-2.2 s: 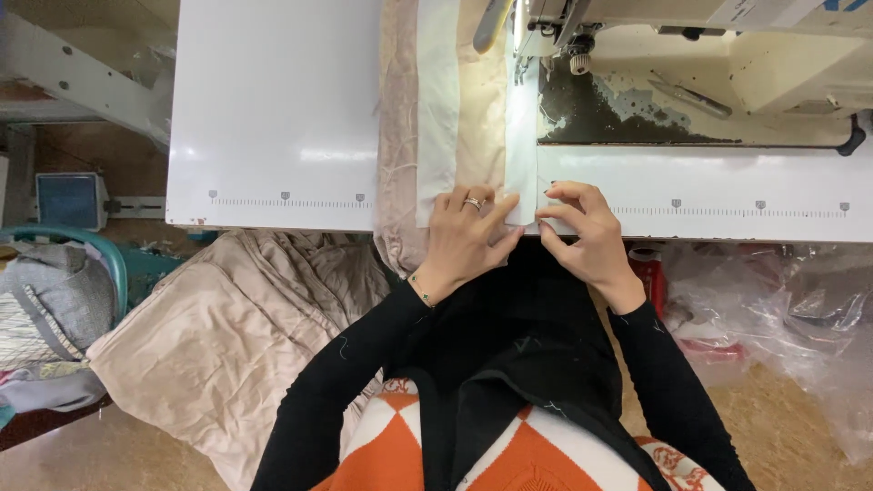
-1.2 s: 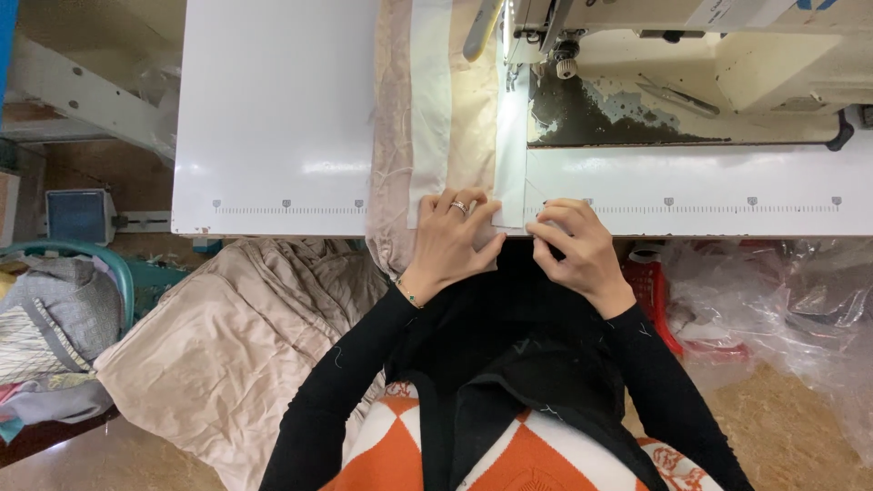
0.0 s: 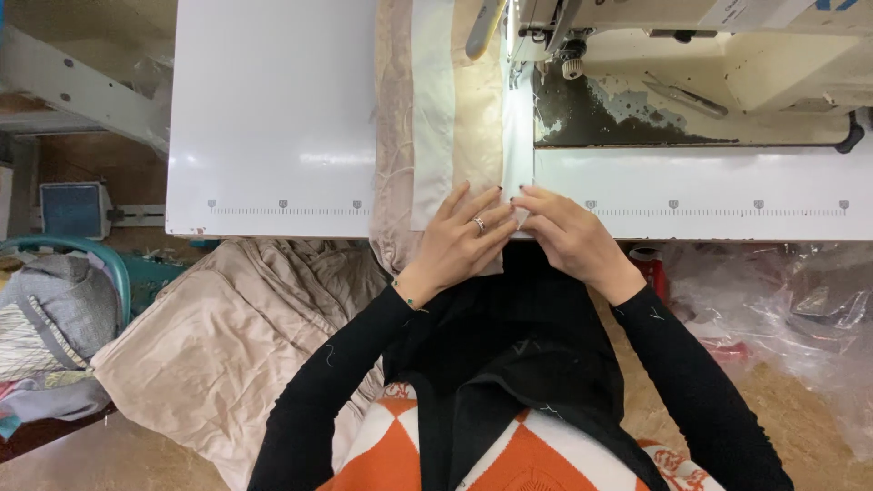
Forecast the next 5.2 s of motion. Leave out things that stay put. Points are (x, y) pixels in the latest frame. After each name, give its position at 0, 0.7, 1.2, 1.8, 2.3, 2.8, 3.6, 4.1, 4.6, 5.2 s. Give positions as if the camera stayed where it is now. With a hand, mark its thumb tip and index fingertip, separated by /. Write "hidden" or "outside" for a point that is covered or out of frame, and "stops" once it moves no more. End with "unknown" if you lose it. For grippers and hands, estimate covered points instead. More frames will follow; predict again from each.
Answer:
pale pink fabric piece with white strips: (450, 125) (443, 59) (445, 15) (443, 38) (449, 109) (462, 174) (439, 182) (380, 193) (415, 212) (427, 200)
left hand: (508, 232)/(515, 223) (509, 173)/(512, 145) (505, 111)/(507, 103) outside (442, 133)/(442, 102) (377, 110)/(419, 89) (411, 107)/(413, 105) (324, 153)/(345, 154) (376, 186)/(399, 189) (379, 127)/(395, 132)
right hand: (524, 220)/(527, 222) (510, 181)/(518, 153) (516, 122)/(521, 102) (507, 153)/(506, 111) (558, 270)/(560, 270) (495, 137)/(509, 93) (468, 122)/(457, 139) (378, 135)/(380, 146) (408, 120)/(407, 135) (454, 228)/(446, 202)

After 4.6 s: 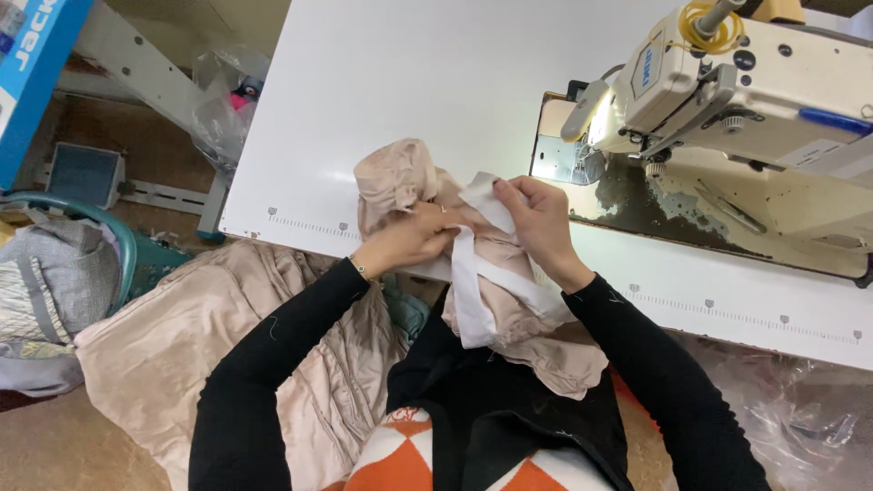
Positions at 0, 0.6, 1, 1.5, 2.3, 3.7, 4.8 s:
pale pink fabric piece with white strips: (484, 266) (526, 267) (499, 248) (590, 279) (568, 220) (457, 263) (547, 264)
left hand: (451, 233)/(471, 241) (502, 193)/(518, 202) (399, 145)/(419, 158) (450, 158)/(459, 157) (450, 153)/(448, 172) (425, 129)/(433, 120) (574, 209)/(584, 192)
right hand: (499, 182)/(493, 195) (544, 297)/(536, 269) (644, 311)/(630, 312) (740, 324)/(749, 319) (589, 259)/(578, 256) (533, 329)/(552, 347) (566, 224)/(584, 197)

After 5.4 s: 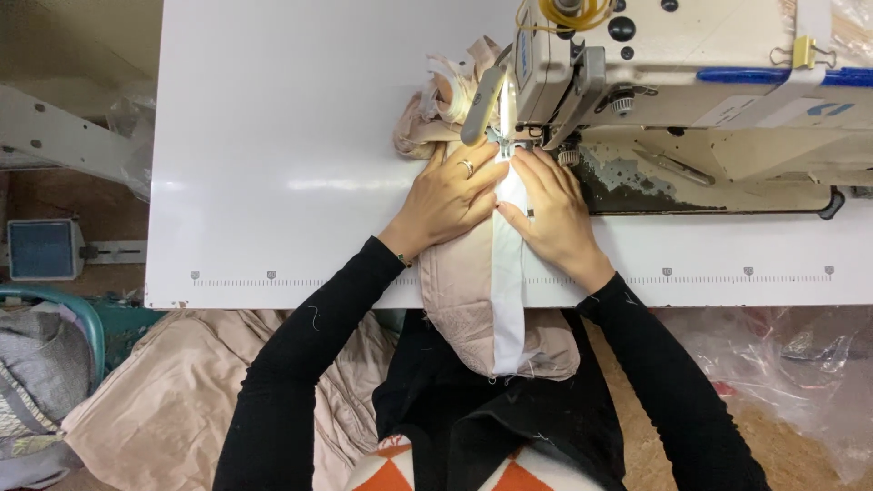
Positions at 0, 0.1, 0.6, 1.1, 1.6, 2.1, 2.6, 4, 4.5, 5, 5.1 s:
pale pink fabric piece with white strips: (471, 259) (470, 260) (470, 253) (481, 247) (482, 238) (494, 239) (487, 231) (455, 229) (455, 243) (477, 240) (478, 238)
left hand: (495, 193)/(507, 165) (496, 193)/(508, 164) (496, 190)/(510, 160) (499, 185)/(496, 179) (518, 341)/(508, 341) (549, 347)/(540, 344) (495, 118)/(495, 89) (460, 341)/(462, 318) (451, 336)/(457, 327) (495, 354)/(509, 342) (500, 356)/(513, 342)
right hand: (501, 201)/(516, 160) (513, 185)/(522, 155) (519, 191)/(517, 184) (540, 231)/(539, 216) (520, 308)/(533, 302) (532, 351)/(532, 347) (533, 349)/(534, 348) (476, 306)/(487, 321) (466, 342)/(465, 339) (504, 348)/(508, 345) (509, 339)/(513, 337)

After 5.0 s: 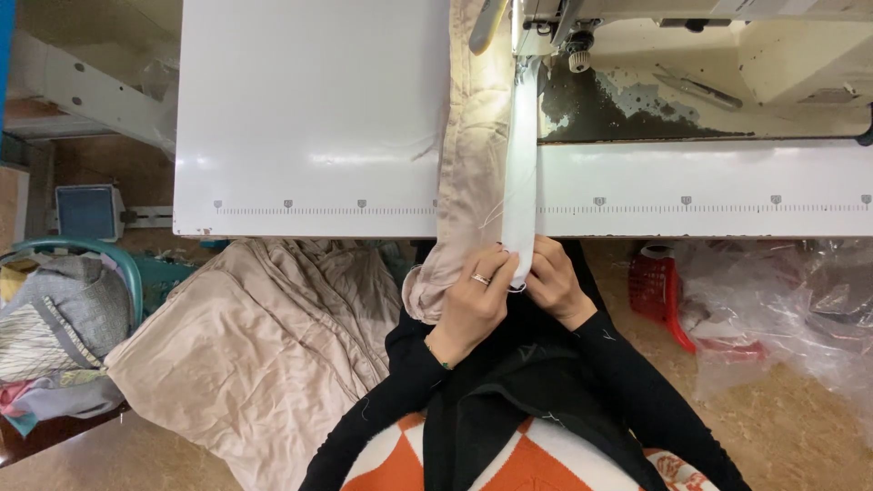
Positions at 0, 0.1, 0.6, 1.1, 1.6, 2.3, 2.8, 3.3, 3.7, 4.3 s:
pale pink fabric piece with white strips: (484, 157) (486, 157) (488, 149) (486, 152) (490, 160) (483, 86) (484, 73) (483, 80) (477, 58) (473, 27)
left hand: (501, 269)/(515, 257) (506, 272)/(519, 257) (528, 263)/(519, 254) (638, 288)/(658, 272) (510, 52)/(504, 3) outside (523, 161)/(526, 130) (494, 183)/(514, 150) (500, 135)/(510, 124) (500, 104)/(511, 89)
right hand: (510, 267)/(516, 268) (517, 262)/(522, 264) (519, 279)/(521, 281) (519, 281)/(525, 284) (533, 270)/(528, 271) (530, 160)/(521, 159) (522, 143)/(527, 142) (525, 150)/(522, 150) (527, 129)/(521, 119) (548, 75)/(535, 72)

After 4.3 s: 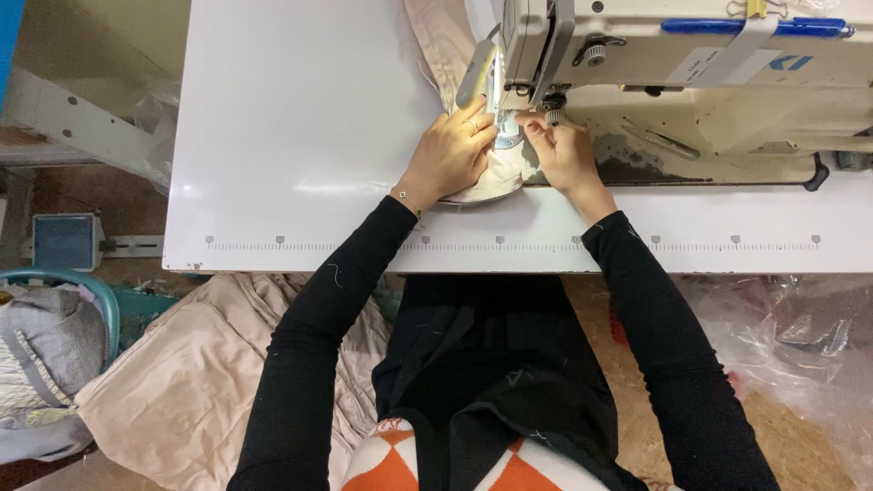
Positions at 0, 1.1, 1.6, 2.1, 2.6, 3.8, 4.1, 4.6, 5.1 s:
pale pink fabric piece with white strips: (457, 82) (368, 134) (313, 251) (402, 235) (410, 287) (457, 347) (468, 341) (445, 322) (501, 325)
left hand: (482, 149)/(492, 136) (341, 265)/(348, 274) (322, 355)/(337, 341) (375, 220)/(371, 190) (376, 265)/(362, 279) (417, 322)/(443, 311) (400, 304)/(410, 306) (403, 297)/(401, 296) (396, 295)/(398, 304)
right hand: (524, 125)/(513, 122) (427, 175)/(428, 146) (323, 115)/(330, 127) (400, 296)/(421, 282) (419, 316)/(433, 299) (503, 363)/(507, 351) (585, 387)/(604, 376) (477, 340)/(471, 329) (582, 366)/(600, 353)

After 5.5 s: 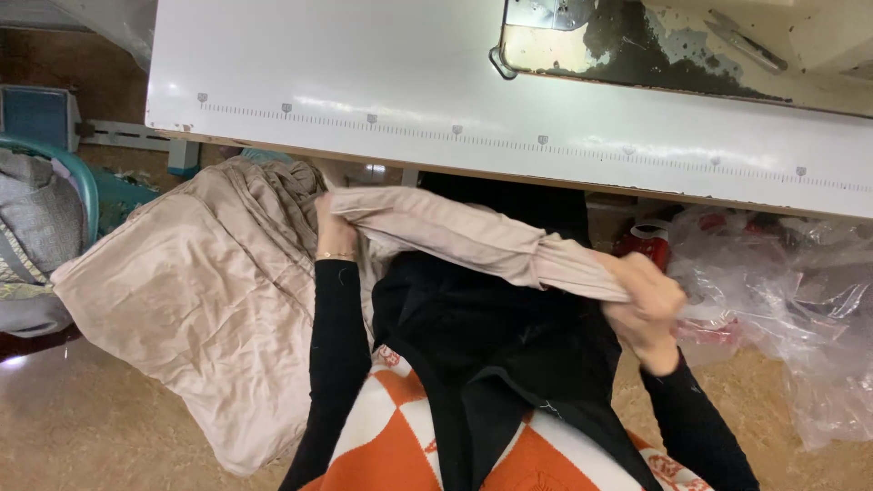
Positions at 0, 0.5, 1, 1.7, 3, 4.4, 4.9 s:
pale pink fabric piece with white strips: (471, 239) (454, 246) (404, 262) (199, 190) (80, 231) (421, 157) (477, 119)
left hand: (345, 196)/(357, 200) (283, 209)/(285, 214) (601, 225)/(603, 245) (241, 221)/(250, 191) (170, 344)/(193, 324) (362, 278)/(352, 266) (454, 205)/(411, 167)
right hand: (610, 270)/(600, 255) (654, 264)/(686, 239) (727, 259)/(697, 264) (228, 208)/(185, 137) (205, 238)/(217, 232) unknown

